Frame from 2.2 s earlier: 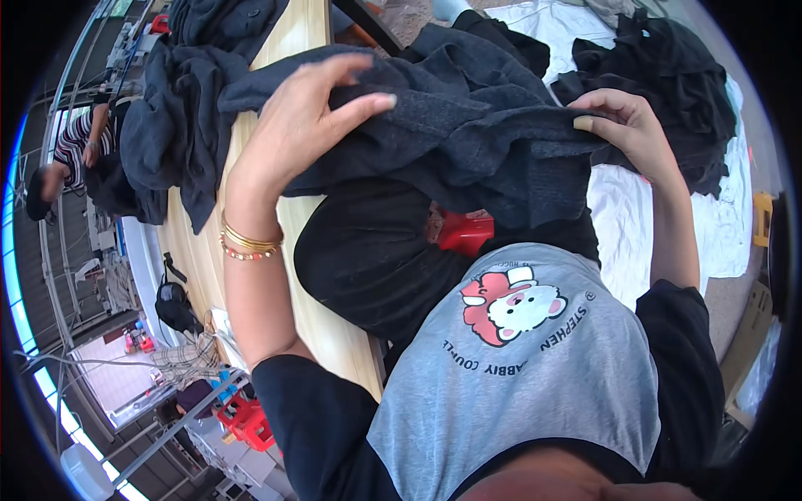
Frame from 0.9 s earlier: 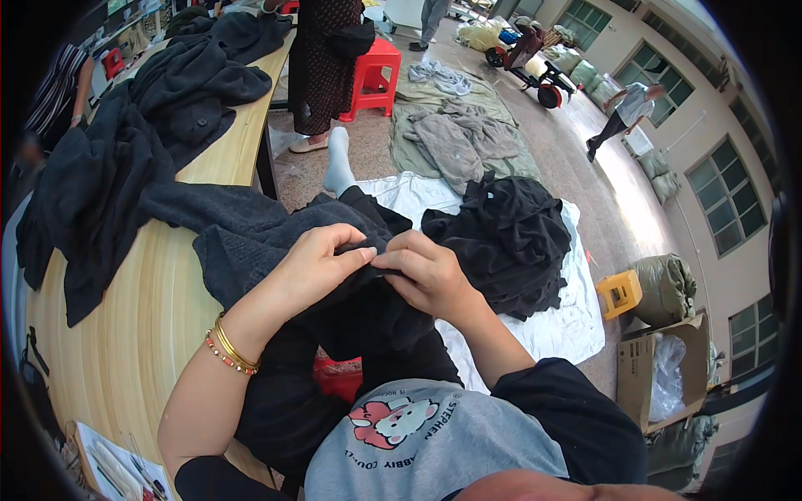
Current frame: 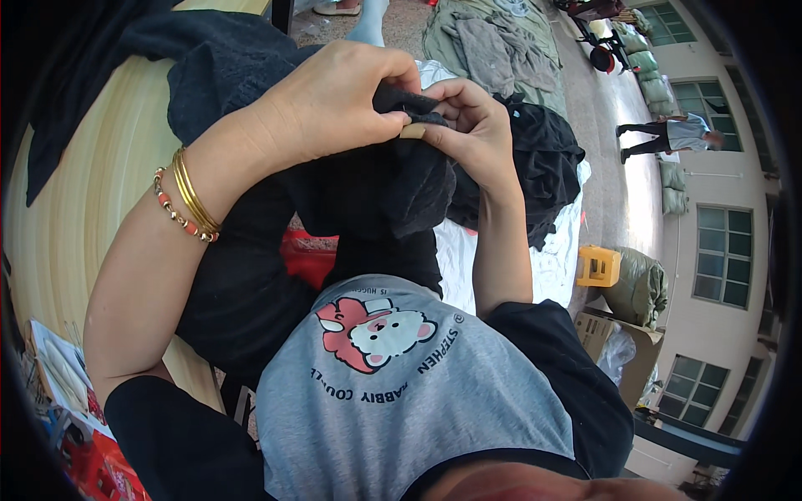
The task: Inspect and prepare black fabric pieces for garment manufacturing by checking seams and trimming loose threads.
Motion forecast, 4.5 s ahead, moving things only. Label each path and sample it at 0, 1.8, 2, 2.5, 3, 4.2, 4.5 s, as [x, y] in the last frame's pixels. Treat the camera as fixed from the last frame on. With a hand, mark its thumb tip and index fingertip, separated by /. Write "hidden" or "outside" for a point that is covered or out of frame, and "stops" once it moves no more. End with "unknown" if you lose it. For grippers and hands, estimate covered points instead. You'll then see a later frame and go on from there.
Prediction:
dark gray knit cardigan: [320, 138] [326, 132] [321, 123] [318, 119] [316, 117] [330, 121] [323, 122]
left hand: [402, 115]/[401, 91] [397, 108]/[388, 113] [412, 122]/[407, 130] [385, 131]/[379, 137] [382, 144]/[375, 109] [342, 136]/[351, 116] [352, 136]/[356, 122]
right hand: [417, 133]/[419, 94] [419, 208]/[395, 190] [407, 188]/[391, 171] [396, 167]/[404, 160] [394, 145]/[404, 130] [369, 161]/[372, 131] [380, 152]/[383, 135]

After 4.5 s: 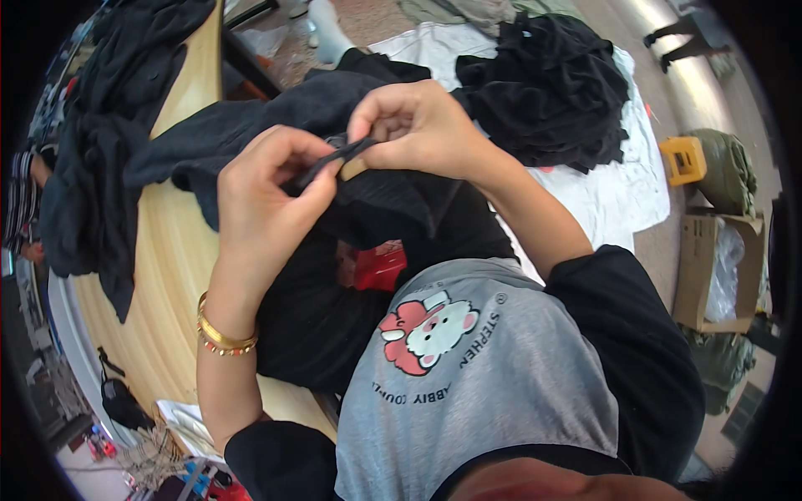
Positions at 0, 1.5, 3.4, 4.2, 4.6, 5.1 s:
dark gray knit cardigan: [332, 144] [530, 53] hidden hidden hidden hidden
dark gray knit cardigan: [90, 200] [88, 251] [302, 145] [357, 128] [385, 131] [292, 150]
left hand: [325, 167]/[322, 154] [176, 184]/[167, 215] [76, 273]/[71, 264] [143, 132]/[144, 129] unknown
right hand: [364, 163]/[357, 147] outside [661, 71]/[653, 61] [607, 66]/[595, 51] [559, 1]/outside [370, 133]/[341, 128]

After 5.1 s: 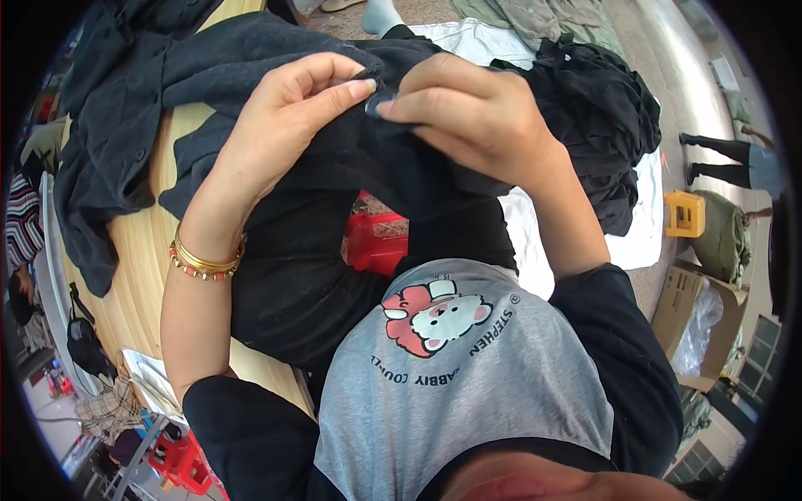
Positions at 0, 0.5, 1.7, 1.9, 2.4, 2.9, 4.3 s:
dark gray knit cardigan: [357, 125] [346, 128] [359, 136] [358, 140] [359, 142] [355, 146] [370, 148]
left hand: [370, 84]/[374, 88] [369, 102]/[362, 66] [362, 95]/[356, 71] [359, 89]/[349, 65] [364, 89]/[356, 67] [364, 83]/[357, 74] [342, 60]/[330, 65]
right hand: [420, 122]/[395, 110] [408, 97]/[386, 80] [400, 89]/[378, 80] [383, 76]/[374, 61] [381, 84]/[373, 70] [385, 85]/[371, 63] [456, 93]/[447, 84]

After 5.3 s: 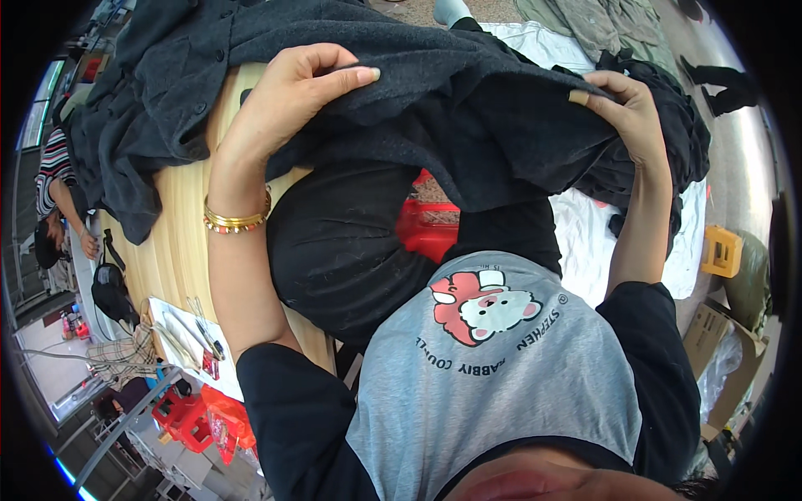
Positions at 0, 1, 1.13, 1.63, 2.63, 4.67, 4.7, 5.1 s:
dark gray knit cardigan: [432, 106] [415, 112] [425, 110] [428, 117] [420, 102] [417, 116] [417, 115] [423, 108]
left hand: [374, 79]/[366, 84] [430, 57]/[433, 59] [430, 57]/[431, 58] [430, 70]/[428, 56] [418, 86]/[414, 61] [417, 56]/[421, 53] [424, 55]/[426, 53] [423, 94]/[423, 62]
right hand: [582, 102]/[574, 83] [486, 91]/[460, 73] [480, 93]/[454, 75] [463, 82]/[442, 62] [446, 90]/[437, 65] [468, 105]/[432, 89] [470, 96]/[435, 76] [451, 75]/[441, 73]

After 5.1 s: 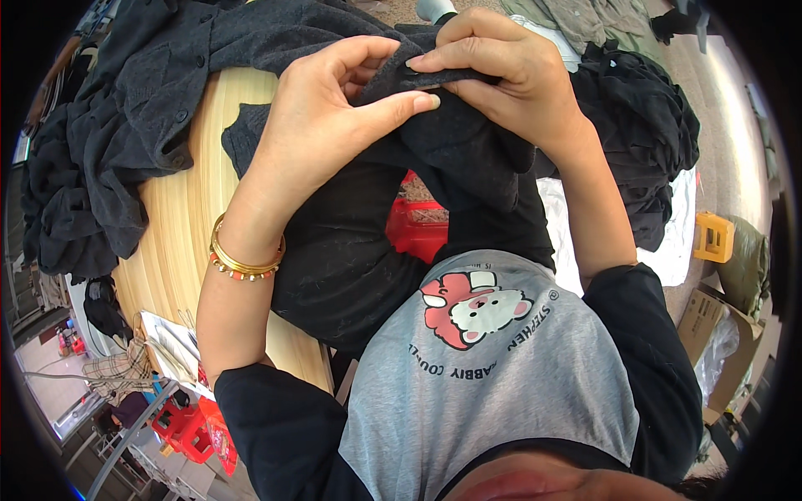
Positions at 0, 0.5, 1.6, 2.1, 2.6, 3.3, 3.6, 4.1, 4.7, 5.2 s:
dark gray knit cardigan: [414, 106] [402, 116] [412, 88] [366, 80] [392, 108] [393, 122] [407, 110] [412, 110] [373, 80] [404, 87]
left hand: [414, 92]/[412, 59] [411, 78]/[395, 56] [404, 85]/[406, 68] [346, 117]/[344, 105] [346, 162]/[335, 154] [312, 156]/[303, 163] [326, 116]/[338, 120] [383, 110]/[389, 106] [401, 145]/[385, 114] [399, 149]/[395, 128]
right hand: [442, 71]/[433, 70] [420, 72]/[429, 50] [435, 100]/[446, 80] [485, 138]/[472, 83] [510, 112]/[499, 100] [572, 87]/[568, 70] [527, 126]/[508, 108] [437, 137]/[418, 120] [437, 140]/[413, 112] [424, 149]/[431, 119]

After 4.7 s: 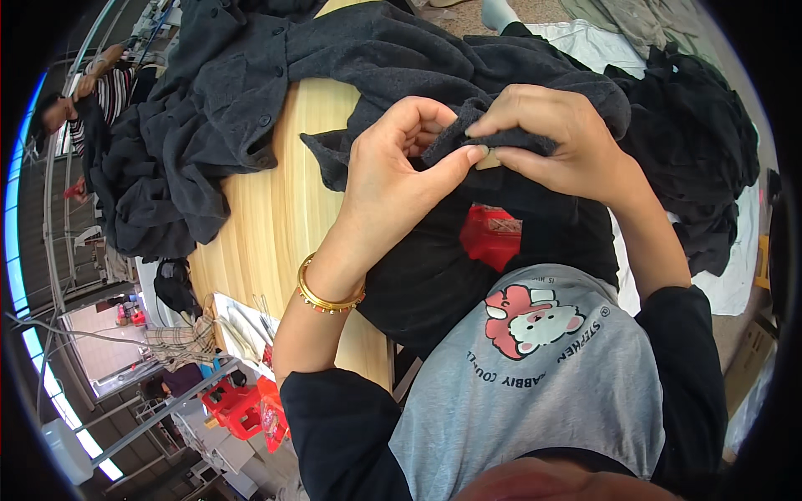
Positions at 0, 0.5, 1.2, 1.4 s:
dark gray knit cardigan: [445, 94] [474, 101] [469, 132] [454, 125]
left hand: [473, 156]/[458, 126] [471, 159]/[467, 140] [500, 291]/[515, 278] [483, 273]/[497, 262]
right hand: [506, 152]/[482, 126] [494, 160]/[500, 132] [472, 87]/[482, 74] [457, 127]/[476, 124]

